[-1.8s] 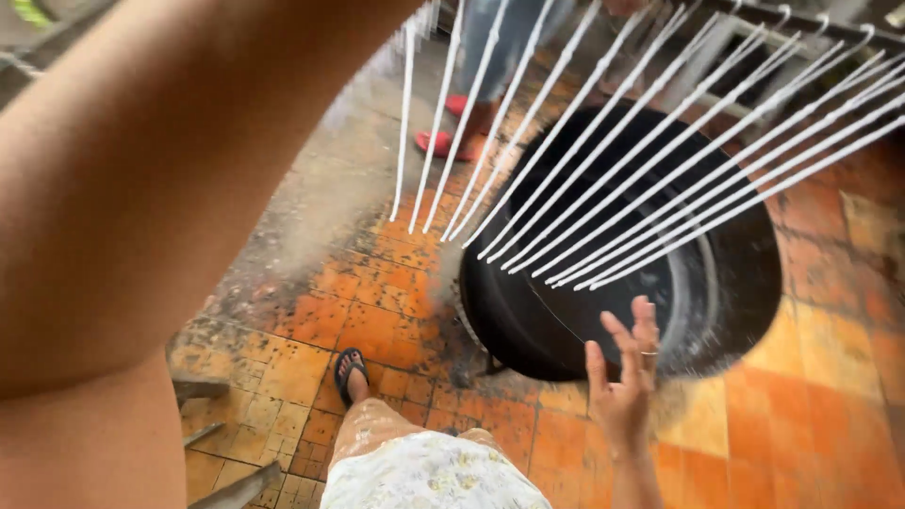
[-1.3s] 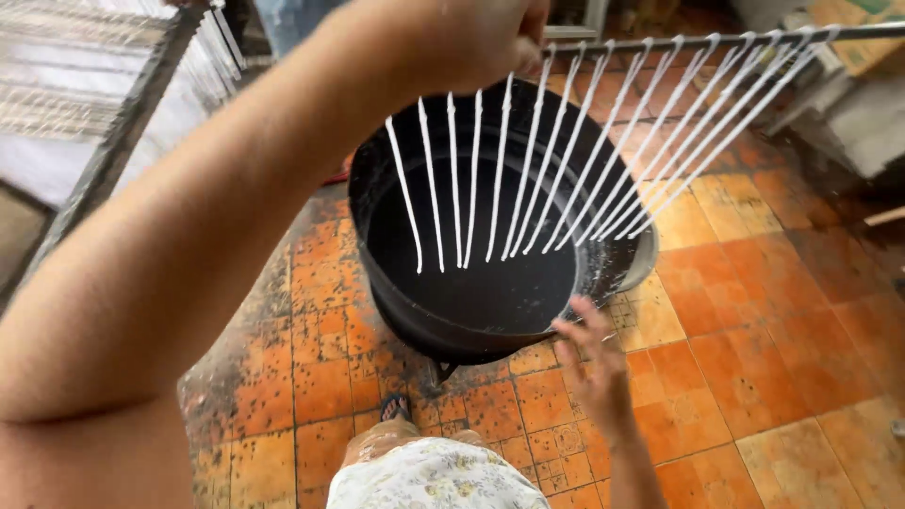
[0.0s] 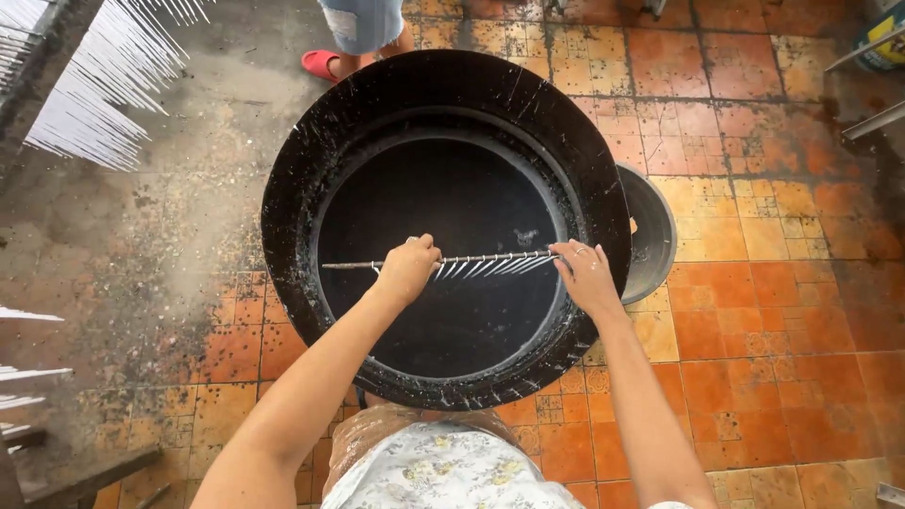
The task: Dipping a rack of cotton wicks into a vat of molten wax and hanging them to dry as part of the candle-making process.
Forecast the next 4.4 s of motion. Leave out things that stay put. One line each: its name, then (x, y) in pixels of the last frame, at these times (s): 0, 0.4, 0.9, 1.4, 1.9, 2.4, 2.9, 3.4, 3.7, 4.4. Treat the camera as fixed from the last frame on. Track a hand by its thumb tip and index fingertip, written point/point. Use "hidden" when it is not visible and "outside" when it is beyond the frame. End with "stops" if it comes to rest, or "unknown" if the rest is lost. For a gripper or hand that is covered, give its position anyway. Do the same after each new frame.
thin rod strung with white wicks: (460, 263) (458, 244) (443, 239) (441, 252) (457, 271) (458, 279) (450, 285) stops
left hand: (436, 265)/(432, 261) (421, 243)/(420, 234) (385, 236)/(387, 222) (390, 246)/(390, 234) (403, 263)/(403, 255) (406, 271)/(404, 265) (402, 270)/(394, 267) (402, 272)/(393, 268) (399, 275)/(393, 271) (398, 278)/(391, 271)
right hand: (554, 261)/(550, 249) (590, 248)/(586, 233) (589, 254)/(593, 242) (451, 313)/(456, 287) (451, 319)/(457, 292) (453, 310)/(459, 289) (449, 309)/(449, 302) (443, 313)/(447, 307) stops

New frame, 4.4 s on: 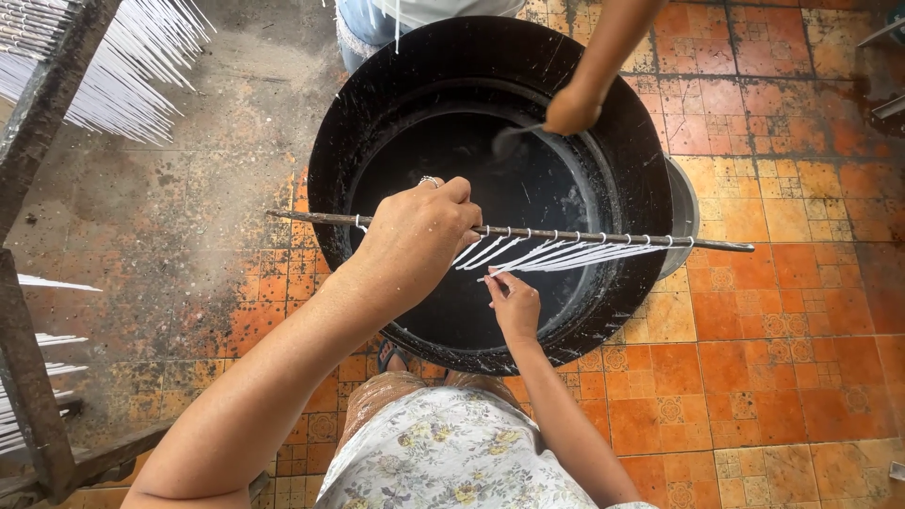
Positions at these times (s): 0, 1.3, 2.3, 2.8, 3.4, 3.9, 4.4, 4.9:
thin rod strung with white wicks: (520, 240) (485, 185) (465, 235) (466, 235) (487, 177) (509, 195) (506, 213) (505, 215)
left hand: (471, 232)/(464, 225) (451, 173)/(451, 163) (439, 244)/(437, 239) (442, 240)/(439, 237) (456, 177)/(448, 166) (469, 181)/(460, 173) (446, 197)/(440, 187) (445, 195)/(441, 186)
right hand: (485, 281)/(490, 273) (556, 193)/(570, 159) (510, 245)/(510, 241) (511, 243)/(511, 240) (558, 182)/(559, 175) (597, 199)/(600, 178) (602, 212)/(602, 206) (597, 219)/(597, 213)

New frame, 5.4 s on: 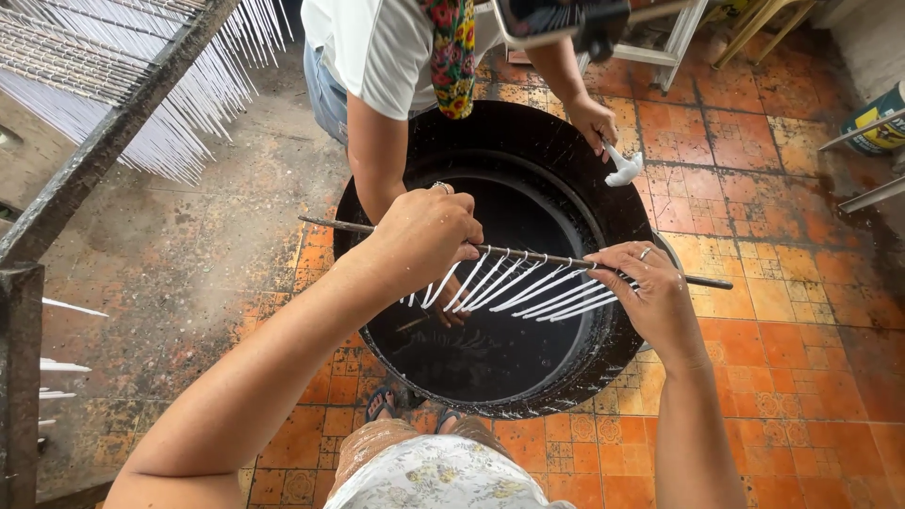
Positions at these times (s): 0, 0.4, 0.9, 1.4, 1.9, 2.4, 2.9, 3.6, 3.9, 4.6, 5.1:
thin rod strung with white wicks: (516, 264) (514, 268) (514, 270) (513, 280) (507, 304) (486, 235) (465, 270) (494, 214) (506, 228) (528, 270) (524, 275)
left hand: (481, 257)/(469, 238) (474, 256)/(473, 248) (478, 253)/(476, 251) (463, 288)/(469, 291) (472, 296)/(469, 291) (454, 239)/(449, 232) (437, 282)/(433, 276) (463, 211)/(456, 209) (481, 216)/(476, 214) (495, 251)/(496, 249) (496, 258)/(494, 239)
right hand: (590, 267)/(589, 260) (590, 274)/(585, 264) (591, 279)/(586, 268) (606, 293)/(608, 269) (597, 315)/(595, 305) (558, 245)/(558, 235) (512, 277)/(513, 273) (571, 211)/(569, 204) (608, 224)/(609, 214) (599, 276)/(604, 269) (588, 284)/(591, 280)

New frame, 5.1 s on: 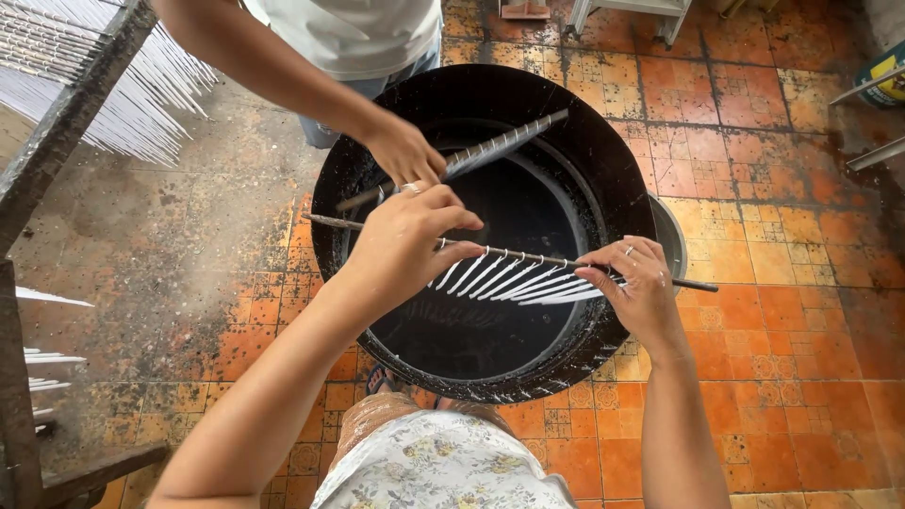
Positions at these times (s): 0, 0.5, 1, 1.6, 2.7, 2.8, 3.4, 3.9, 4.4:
thin rod strung with white wicks: (509, 263) (499, 272) (496, 271) (488, 273) (489, 270) (489, 270) (491, 273) (490, 276) (491, 288)
left hand: (476, 248)/(473, 227) (392, 285)/(388, 287) (436, 301)/(439, 251) (428, 300)/(424, 243) (434, 306)/(423, 341) (434, 309)/(424, 341) (432, 332)/(432, 322) (456, 265)/(472, 260) (498, 281)/(494, 262)
right hand: (579, 270)/(582, 265) (579, 280)/(579, 279) (574, 278)/(572, 278) (565, 278)/(564, 278) (566, 277)/(568, 278) (568, 277)/(568, 278) (567, 278)/(568, 279) (564, 283)/(569, 279) (556, 288)/(561, 285)

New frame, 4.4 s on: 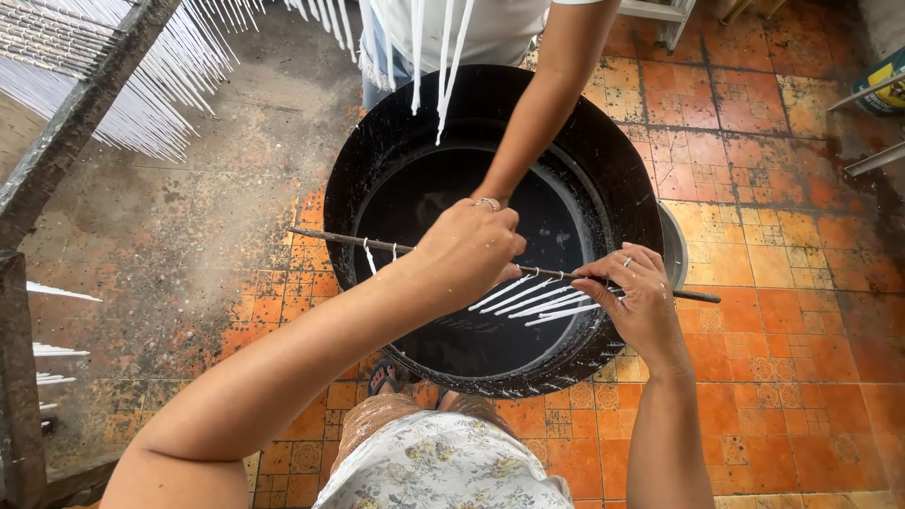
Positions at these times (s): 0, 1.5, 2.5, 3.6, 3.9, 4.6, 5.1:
thin rod strung with white wicks: (509, 280) (507, 282) (499, 268) (461, 239) (459, 264) (465, 253) (486, 224)
left hand: (515, 272)/(512, 254) (486, 268)/(487, 260) (480, 254)/(481, 249) (450, 250)/(448, 245) (446, 273)/(447, 269) (454, 260)/(451, 256) (470, 218)/(465, 216)
right hand: (573, 280)/(578, 277) (569, 290)/(576, 275) (594, 280)/(596, 269) (510, 253)/(512, 251) (503, 274)/(505, 270) (520, 263)/(522, 258) (564, 227)/(565, 213)

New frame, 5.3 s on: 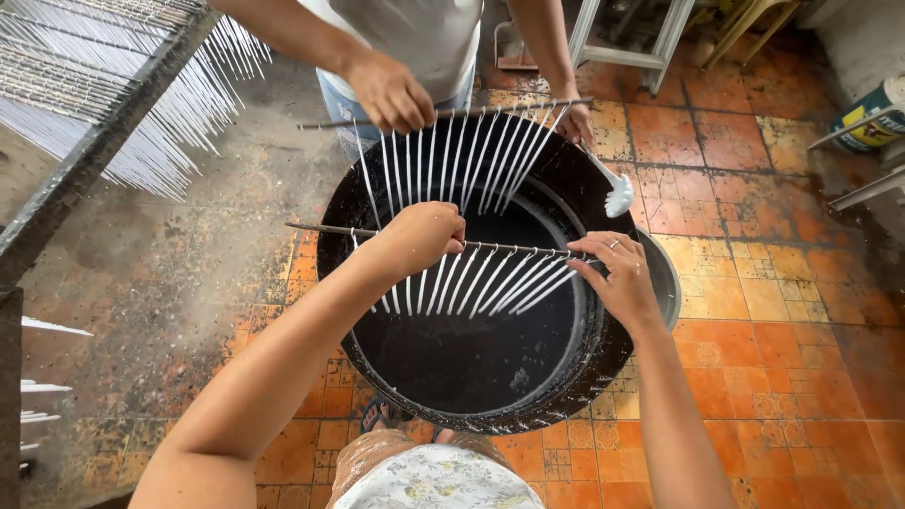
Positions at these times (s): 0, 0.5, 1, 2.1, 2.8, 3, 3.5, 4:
thin rod strung with white wicks: (470, 259) (478, 284) (486, 289) (478, 251) (457, 281) (454, 298) (456, 300) (472, 252)
left hand: (460, 248)/(453, 249) (460, 273)/(454, 275) (478, 277)/(468, 280) (469, 238)/(465, 236) (445, 294)/(443, 289) (444, 308)/(442, 305) (448, 308)/(444, 304) (464, 251)/(459, 247)
right hand: (569, 264)/(573, 251) (577, 290)/(581, 280) (551, 292)/(555, 281) (541, 241)/(545, 235) (496, 293)/(497, 290) (491, 309)/(492, 306) (498, 310)/(501, 307) (528, 254)/(531, 249)

